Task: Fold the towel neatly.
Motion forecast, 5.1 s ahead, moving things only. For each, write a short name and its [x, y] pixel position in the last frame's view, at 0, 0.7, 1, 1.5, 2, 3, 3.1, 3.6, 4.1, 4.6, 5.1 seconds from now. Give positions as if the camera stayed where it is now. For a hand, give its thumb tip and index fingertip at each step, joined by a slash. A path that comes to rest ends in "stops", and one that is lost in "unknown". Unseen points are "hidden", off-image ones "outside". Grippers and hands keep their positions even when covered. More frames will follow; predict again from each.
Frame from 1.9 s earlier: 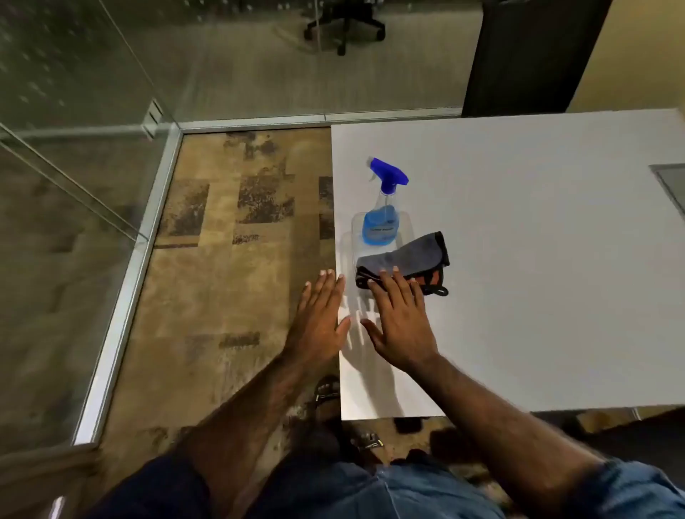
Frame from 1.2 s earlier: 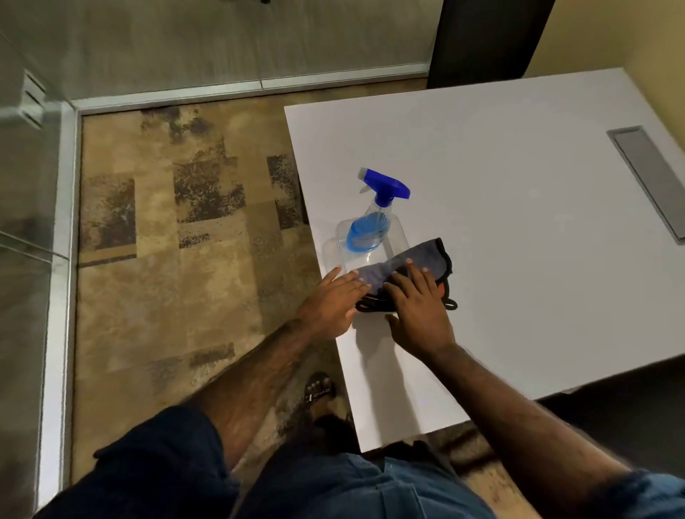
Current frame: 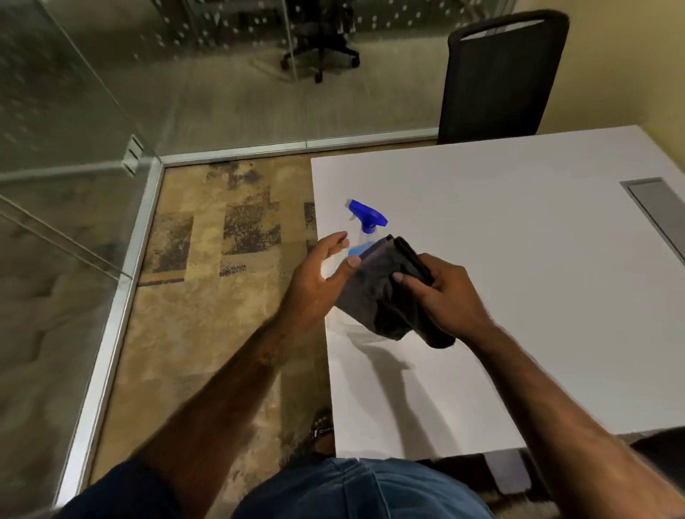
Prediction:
grey towel with black trim: [387, 291] [388, 328] [371, 331] [339, 346] [327, 314] [329, 287] [335, 291] [324, 290] [314, 289] [322, 284] [274, 277]
left hand: [355, 256]/[344, 234] [345, 317]/[348, 302] [343, 309]/[336, 290] [348, 315]/[356, 301] [307, 287]/[310, 268] [223, 260]/[300, 262] [235, 263]/[312, 270] [291, 295]/[277, 258] [285, 299]/[263, 235] [281, 291]/[270, 269] [243, 272]/[296, 267]
right hand: [398, 274]/[404, 280] [409, 281]/[393, 283] [404, 306]/[396, 285] [366, 349]/[345, 306] [334, 312]/[324, 284] [356, 268]/[352, 247] [358, 263]/[356, 246] [353, 266]/[361, 250] [354, 308]/[353, 253] [351, 286]/[344, 268] [287, 321]/[281, 299]

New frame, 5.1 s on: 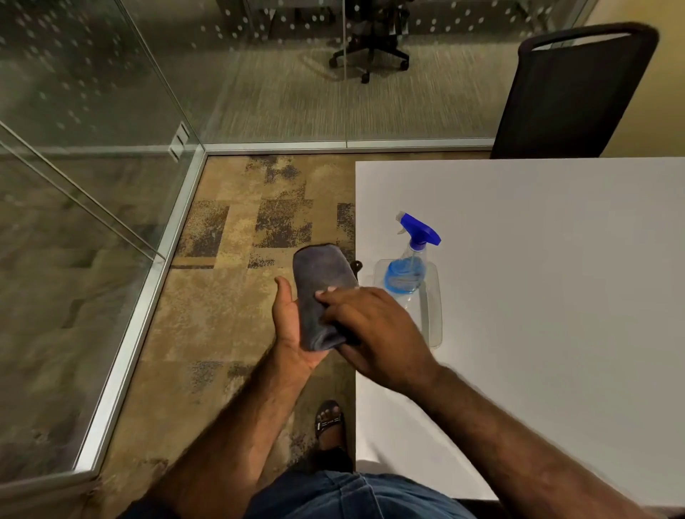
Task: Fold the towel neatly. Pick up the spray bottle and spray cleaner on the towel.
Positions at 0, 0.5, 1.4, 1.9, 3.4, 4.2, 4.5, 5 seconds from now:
grey towel with black trim: [322, 291] [307, 300] [294, 293] [292, 294] [297, 287] [293, 299] [293, 302] [298, 303]
spray bottle with blue trigger head: [412, 258] [412, 258] [400, 248] [373, 295] [379, 274] [374, 247] [376, 249] [397, 281]
left hand: [285, 277]/[340, 279] [266, 270]/[319, 275] [247, 263]/[308, 269] [242, 263]/[299, 270] [252, 253]/[305, 261] [246, 268]/[302, 271] stops
right hand: [329, 338]/[326, 315] [402, 287]/[429, 274] [395, 229]/[395, 212] [341, 285]/[354, 291] [365, 267]/[385, 279] [385, 244]/[388, 238] [390, 242]/[392, 235] [395, 281]/[436, 252]

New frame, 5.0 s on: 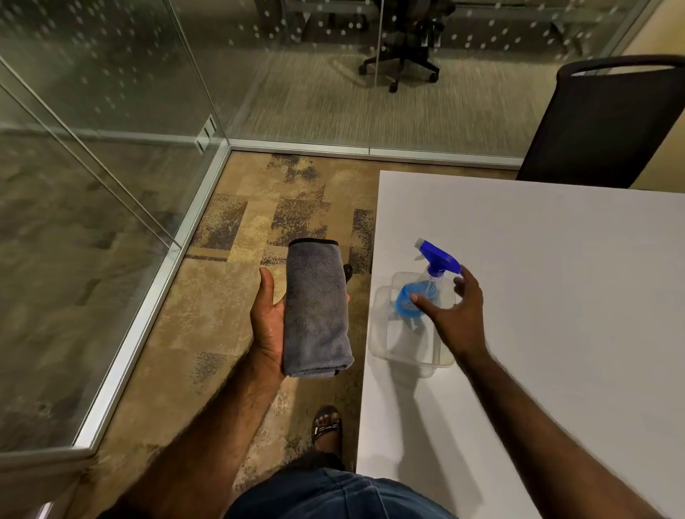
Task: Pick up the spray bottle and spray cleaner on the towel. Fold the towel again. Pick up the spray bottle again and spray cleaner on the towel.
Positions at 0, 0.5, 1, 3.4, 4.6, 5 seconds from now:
grey towel with black trim: [317, 308] [333, 321] [342, 326] [335, 345] [299, 314] [287, 302]
left hand: [272, 272]/[324, 282] [288, 282]/[331, 291] [285, 290]/[333, 291] [267, 285]/[330, 298] [250, 274]/[291, 278] [219, 265]/[274, 268]
right hand: [414, 296]/[458, 270] [360, 332]/[357, 330] [362, 316]/[363, 315] [357, 294]/[352, 279] [407, 257]/[410, 238] [406, 260]/[404, 239]

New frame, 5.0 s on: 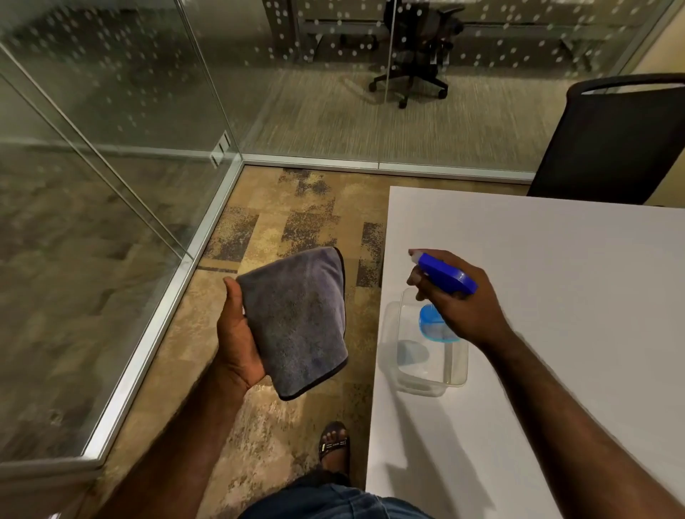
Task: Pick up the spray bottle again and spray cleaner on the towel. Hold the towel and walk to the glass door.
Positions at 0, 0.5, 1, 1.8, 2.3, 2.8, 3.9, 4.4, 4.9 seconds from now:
grey towel with black trim: [299, 319] [299, 310] [301, 304] [310, 327] [323, 336] [346, 370] [288, 497] outside outside
spray bottle with blue trigger head: [442, 302] [451, 344] [446, 359] [441, 297] [437, 295] [437, 295] [437, 295] [437, 295] hidden
left hand: [234, 282]/[286, 285] [225, 276]/[285, 272] [228, 272]/[284, 264] [245, 288]/[301, 291] [260, 290]/[320, 296] [281, 310]/[338, 320] outside/[274, 511] outside outside
right hand: [418, 278]/[416, 258] [398, 313]/[418, 325] [403, 340]/[422, 346] [427, 278]/[431, 262] [428, 276]/[429, 259] [449, 333]/[494, 273] [300, 481]/[305, 446] outside outside

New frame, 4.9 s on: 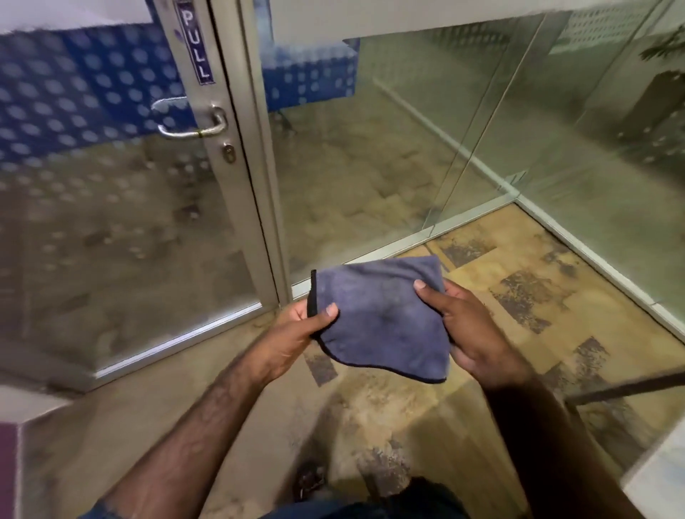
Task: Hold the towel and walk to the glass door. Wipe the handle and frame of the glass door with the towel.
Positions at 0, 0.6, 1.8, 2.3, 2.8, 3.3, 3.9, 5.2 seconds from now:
grey towel with black trim: [380, 317] [282, 282] [246, 143] [244, 122] [232, 57] outside [181, 14] [173, 13]
left hand: [341, 306]/[344, 307] [245, 276]/[234, 249] [206, 149]/[215, 158] [127, 128]/[83, 91] [119, 127]/[94, 84] [122, 130]/[94, 87] stops
right hand: [413, 282]/[402, 277] [317, 300]/[313, 250] [269, 117]/[247, 130] [257, 107]/[251, 102] [238, 29]/[242, 34] outside [174, 43]/[186, 14] [186, 55]/[178, 24]

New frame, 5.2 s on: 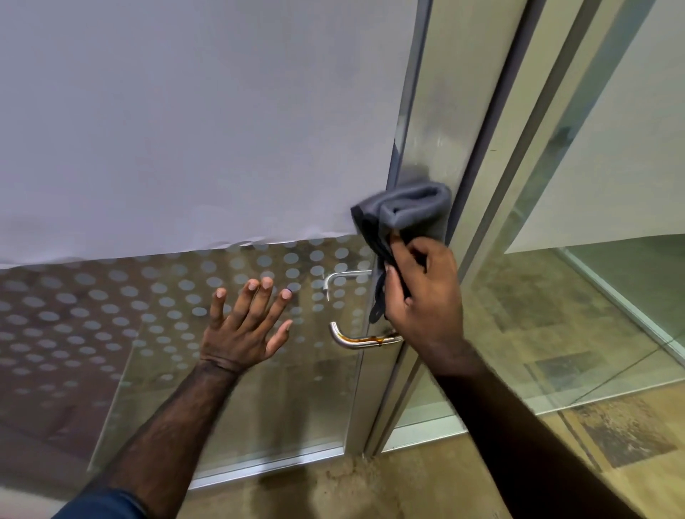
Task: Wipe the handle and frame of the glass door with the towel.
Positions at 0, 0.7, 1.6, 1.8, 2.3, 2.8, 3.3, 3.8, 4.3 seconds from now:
grey towel with black trim: [399, 223] [418, 193] [458, 107] [478, 98] [445, 145] [438, 202] [419, 233] [487, 331] [459, 406]
left hand: [284, 315]/[278, 285] [284, 314]/[278, 284] [285, 316]/[278, 285] [285, 315]/[278, 285] [285, 316]/[278, 285] [285, 316]/[277, 285] [284, 315]/[277, 285] [294, 327]/[281, 293] [500, 432]/[464, 376]
right hand: [398, 267]/[403, 236] [411, 230]/[421, 200] [440, 161]/[466, 128] [455, 155]/[487, 122] [428, 193]/[446, 158] [421, 241]/[439, 220] [393, 261]/[424, 236] [467, 340]/[506, 308] [450, 436]/[473, 391]

